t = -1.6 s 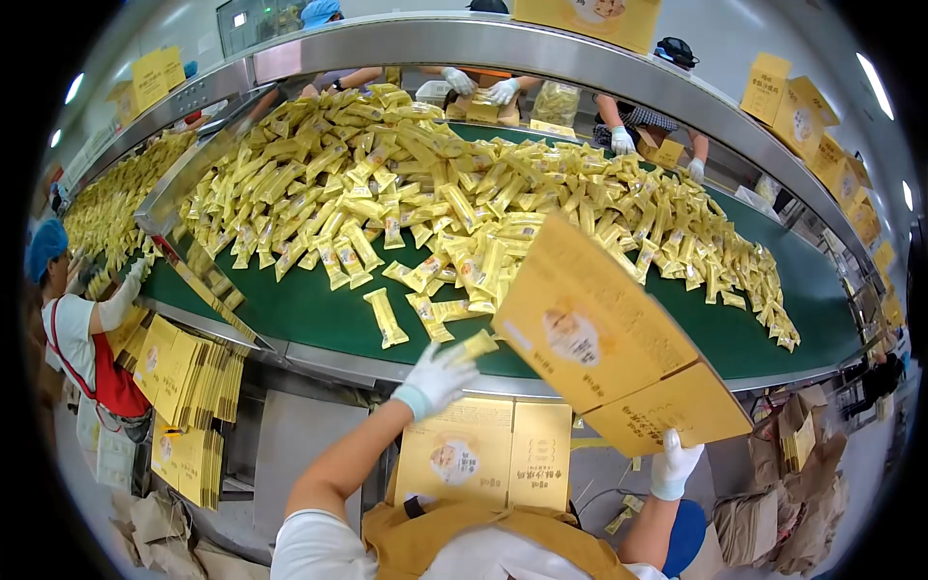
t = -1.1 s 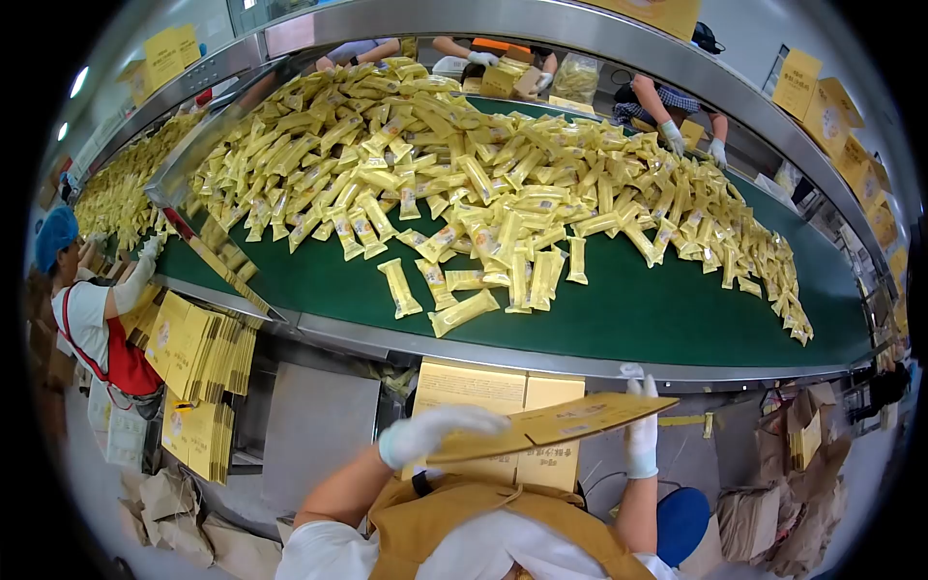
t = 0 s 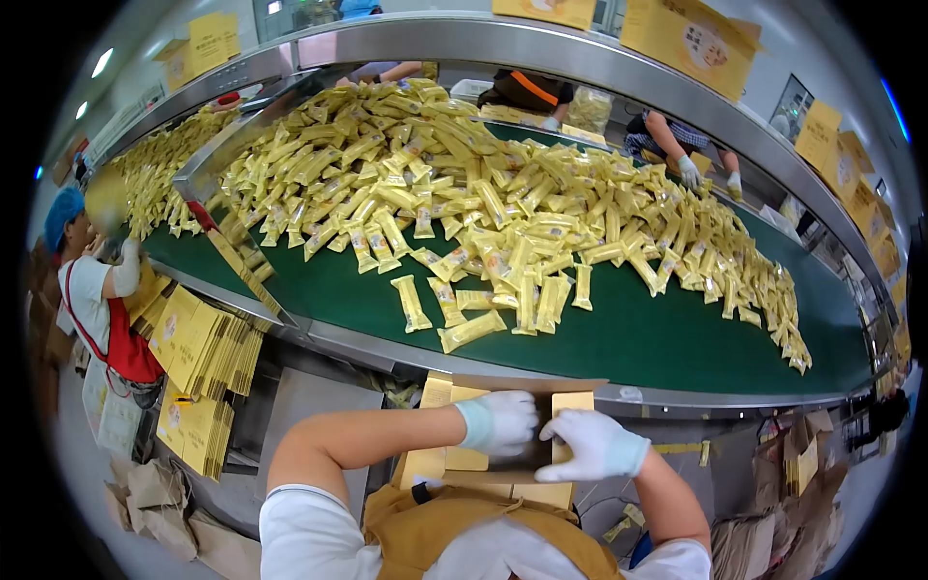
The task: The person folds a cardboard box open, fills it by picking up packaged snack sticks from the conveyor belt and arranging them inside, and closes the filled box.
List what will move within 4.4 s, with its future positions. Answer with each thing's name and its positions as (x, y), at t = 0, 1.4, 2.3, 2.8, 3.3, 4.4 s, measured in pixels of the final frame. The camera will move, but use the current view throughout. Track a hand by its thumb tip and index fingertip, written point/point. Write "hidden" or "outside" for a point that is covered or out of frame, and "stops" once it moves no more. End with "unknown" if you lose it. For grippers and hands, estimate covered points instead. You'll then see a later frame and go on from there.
yellow snack stick: (471, 331) (471, 331) (471, 331) (488, 321) (473, 336) hidden
bunch of yellow snack sticks: hidden hidden hidden hidden (478, 336) (453, 275)
bunch of yellow snack sticks: hidden hidden hidden (550, 286) (564, 319) (575, 282)
left hand: (513, 449)/(510, 435) (462, 415)/(485, 420) (447, 420)/(446, 412) (501, 329)/(487, 288) (477, 358)/(485, 326) (458, 301)/(439, 286)
right hand: (543, 481)/(553, 438) (578, 443)/(612, 398) (557, 444)/(573, 418) (511, 310)/(540, 267) (559, 355)/(560, 317) (574, 312)/(588, 297)

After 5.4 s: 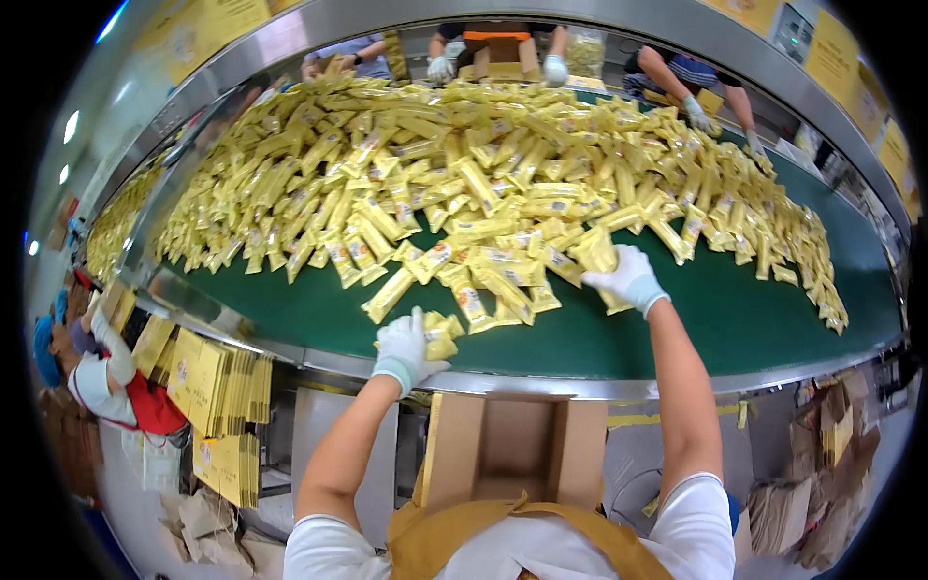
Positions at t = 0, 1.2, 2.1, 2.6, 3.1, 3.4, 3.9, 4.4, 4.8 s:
bunch of yellow snack sticks: (432, 336) (424, 327) (463, 440) (490, 471) (482, 489) (516, 447) (523, 433) (529, 428) (519, 426)
bunch of yellow snack sticks: (602, 270) (599, 332) (508, 413) (538, 491) (538, 491) (516, 493) (496, 494) (502, 491) (512, 477)
left hand: (447, 368)/(414, 308) (435, 358)/(402, 299) (454, 466)/(506, 398) (463, 484)/(524, 451) (483, 498)/(519, 468) (530, 496)/(527, 418) (524, 435)/(544, 405) (510, 470)/(530, 431) (526, 306)/(509, 250)
right hand: (582, 281)/(611, 256) (595, 364)/(622, 302) (511, 496)/(488, 457) (511, 448)/(511, 430) (551, 449)/(505, 423) (510, 490)/(501, 465) (508, 487)/(508, 475) (527, 508)/(515, 482) (515, 278)/(529, 244)

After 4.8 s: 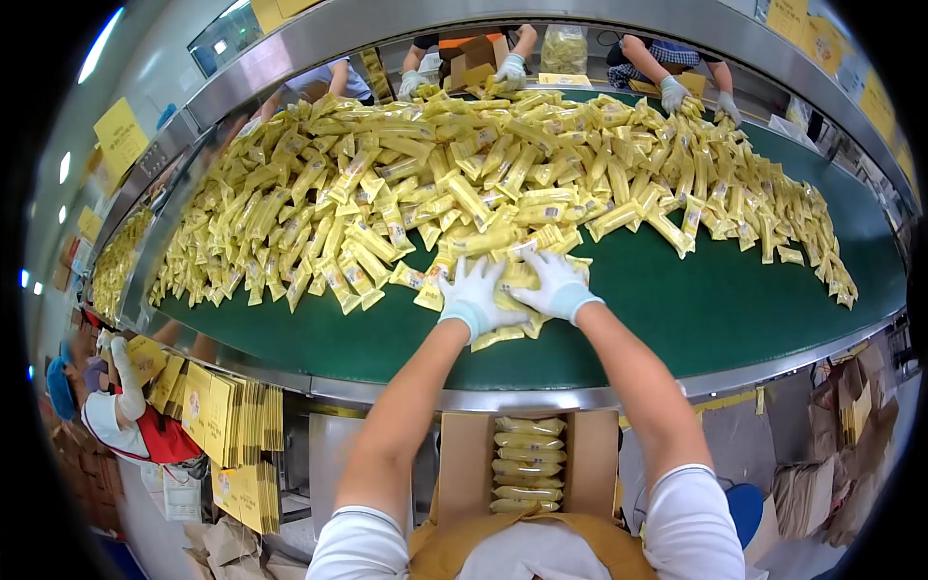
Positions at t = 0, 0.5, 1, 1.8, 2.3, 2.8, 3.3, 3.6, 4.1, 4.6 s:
bunch of yellow snack sticks: hidden (506, 356) (495, 369) (443, 336) (433, 338) (446, 334) (453, 348) (457, 349) (445, 257) (449, 322)
bunch of yellow snack sticks: hidden (602, 310) (603, 302) (565, 266) (486, 298) (586, 312) (589, 334) (522, 341) (511, 338) (546, 343)
left hand: (526, 319)/(504, 263) (496, 383)/(500, 334) (480, 388)/(492, 368) (453, 360)/(428, 341) (438, 361)/(415, 338) (437, 362)/(425, 339) (465, 377)/(441, 328) (459, 381)/(439, 324) (469, 253)/(451, 252) (463, 354)/(431, 305)
right hand: (512, 292)/(524, 254) (563, 362)/(562, 325) (602, 322)/(619, 296) (570, 291)/(580, 273) (500, 305)/(500, 296) (611, 319)/(599, 302) (592, 372)/(607, 306) (549, 367)/(524, 320) (485, 349)/(501, 341) (560, 379)/(554, 330)

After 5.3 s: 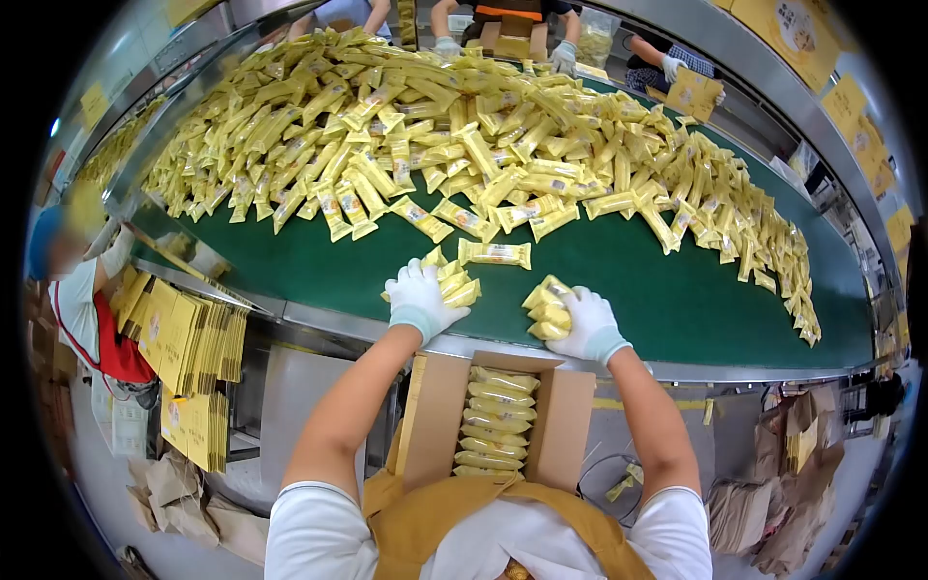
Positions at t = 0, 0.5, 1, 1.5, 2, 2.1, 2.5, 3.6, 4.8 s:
bunch of yellow snack sticks: (450, 286) (421, 295) (520, 415) (514, 394) (503, 391) stops
bunch of yellow snack sticks: (550, 309) (493, 438) (482, 457) (482, 454) (496, 443) stops
bunch of yellow snack sticks: hidden hidden hidden hidden (437, 211) (440, 219) (449, 281) (476, 280) (458, 285)
bunch of yellow snack sticks: hidden hidden hidden hidden (527, 211) (526, 212) (561, 267) (567, 279) (561, 291)
left hand: (464, 314)/(426, 270) (435, 326)/(420, 278) (510, 436)/(534, 382) (492, 435)/(522, 376) (473, 214)/(451, 196) (482, 218)/(460, 205) (462, 274)/(460, 266) (465, 298)/(471, 274) (459, 309)/(455, 253)
right hand: (553, 341)/(563, 291) (521, 460)/(508, 431) (482, 476)/(478, 444) (485, 485)/(478, 443) (528, 220)/(531, 205) (509, 216)/(519, 200) (549, 278)/(549, 272) (551, 302)/(572, 288) (561, 321)/(576, 269)

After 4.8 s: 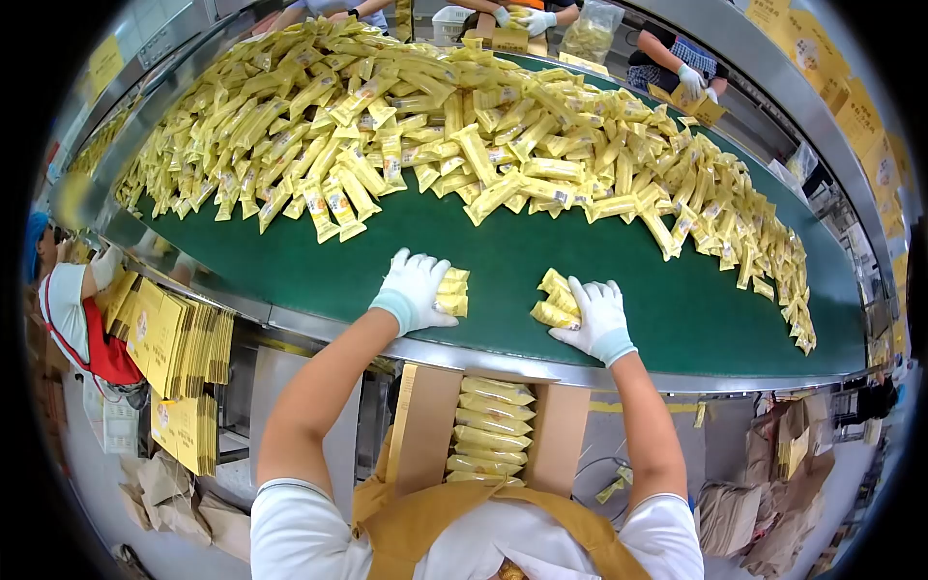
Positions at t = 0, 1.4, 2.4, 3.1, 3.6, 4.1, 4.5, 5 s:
yellow cardboard box: (492, 431) (492, 431) (492, 431) (492, 431) (492, 431) (489, 438) (494, 454) (525, 345)
bunch of yellow snack sticks: (450, 293) (404, 279) (372, 493) (434, 482) (504, 425) (503, 433) stops
bunch of yellow snack sticks: (558, 300) (596, 329) (497, 456) (477, 484) (467, 497) (497, 506) stops
left hand: (451, 317)/(447, 259) (424, 298)/(387, 262) (313, 505)/(433, 421) (455, 530)/(482, 430) (503, 458)/(515, 401) (506, 493)/(509, 430) (384, 419)/(379, 390) (491, 418)/(477, 372)
right hand: (557, 332)/(574, 278) (586, 349)/(587, 305) (497, 490)/(503, 417) (489, 502)/(490, 444) (492, 514)/(487, 482) (538, 398)/(559, 374) (563, 434)/(564, 426) (630, 373)/(619, 368)

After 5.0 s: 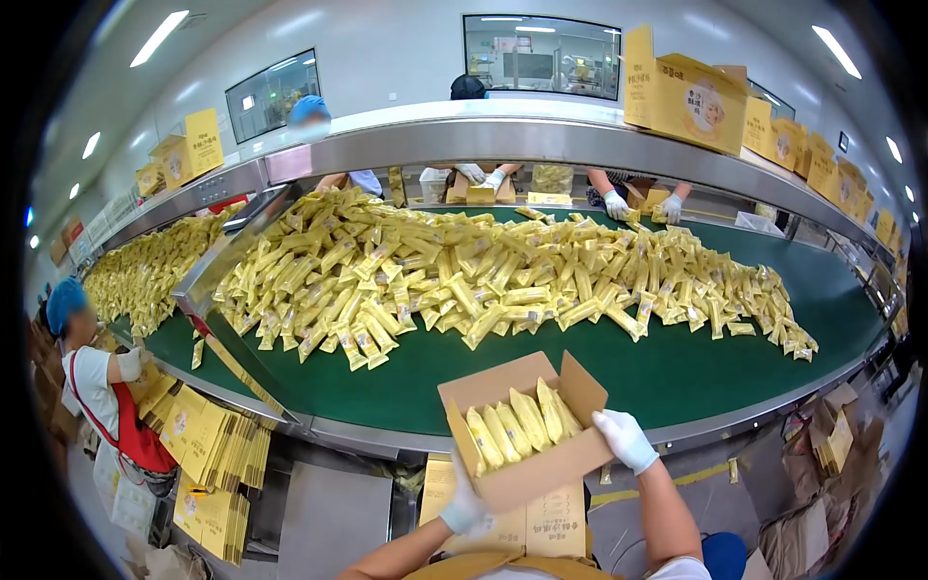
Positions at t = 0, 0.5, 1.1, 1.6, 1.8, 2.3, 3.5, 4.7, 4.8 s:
yellow cardboard box: (525, 432) (501, 93) hidden hidden hidden hidden hidden hidden hidden
flat yellow cardboard box: (510, 519) (510, 519) (510, 519) (510, 519) (510, 519) (510, 519) (502, 510) (560, 501) (560, 501)
heap of yellow snack sticks: (522, 275) (522, 275) (522, 275) (504, 286) (508, 289) (505, 344) (503, 370) stops
left hand: (505, 493)/(487, 455) (432, 114)/(430, 103) (451, 234)/(442, 228) (460, 258)/(447, 265) (479, 270)/(465, 276) (486, 311)/(475, 312) (456, 480)/(441, 471) (464, 556)/(500, 551) (465, 554)/(499, 550)
right hand: (596, 414)/(594, 420) (604, 96)/(586, 80) (561, 218)/(568, 208) (553, 249)/(558, 250) (545, 258)/(549, 257) (532, 327)/(541, 318) (560, 481)/(567, 475) (636, 460)/(645, 441) (631, 465)/(640, 448)

